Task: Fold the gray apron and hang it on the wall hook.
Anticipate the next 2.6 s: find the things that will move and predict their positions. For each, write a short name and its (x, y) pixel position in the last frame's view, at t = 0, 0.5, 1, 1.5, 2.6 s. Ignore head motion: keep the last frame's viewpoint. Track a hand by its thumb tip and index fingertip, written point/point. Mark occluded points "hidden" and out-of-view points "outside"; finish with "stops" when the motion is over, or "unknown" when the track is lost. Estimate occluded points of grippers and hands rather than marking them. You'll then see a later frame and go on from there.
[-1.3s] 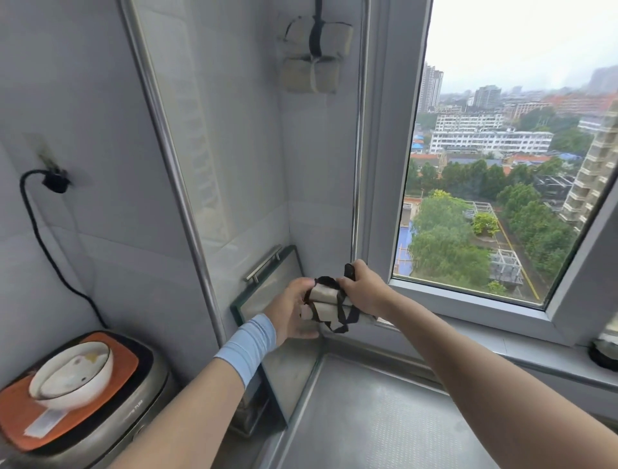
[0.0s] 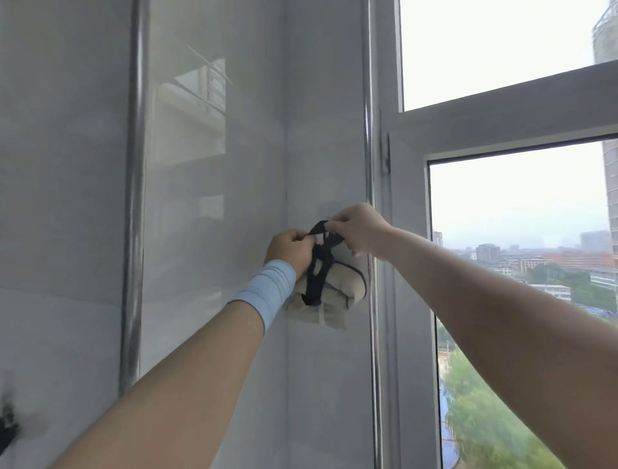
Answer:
folded gray apron with black straps: (331, 276) (330, 273) (327, 302) (330, 332) (321, 343)
left hand: (313, 237)/(318, 245) (315, 236)/(310, 247) (307, 267)/(307, 283) (310, 306)/(320, 311) (305, 326)/(305, 339)
right hand: (328, 225)/(328, 233) (337, 220)/(335, 221) (329, 258)/(328, 243) (352, 328)/(345, 331) (334, 328)/(337, 330)

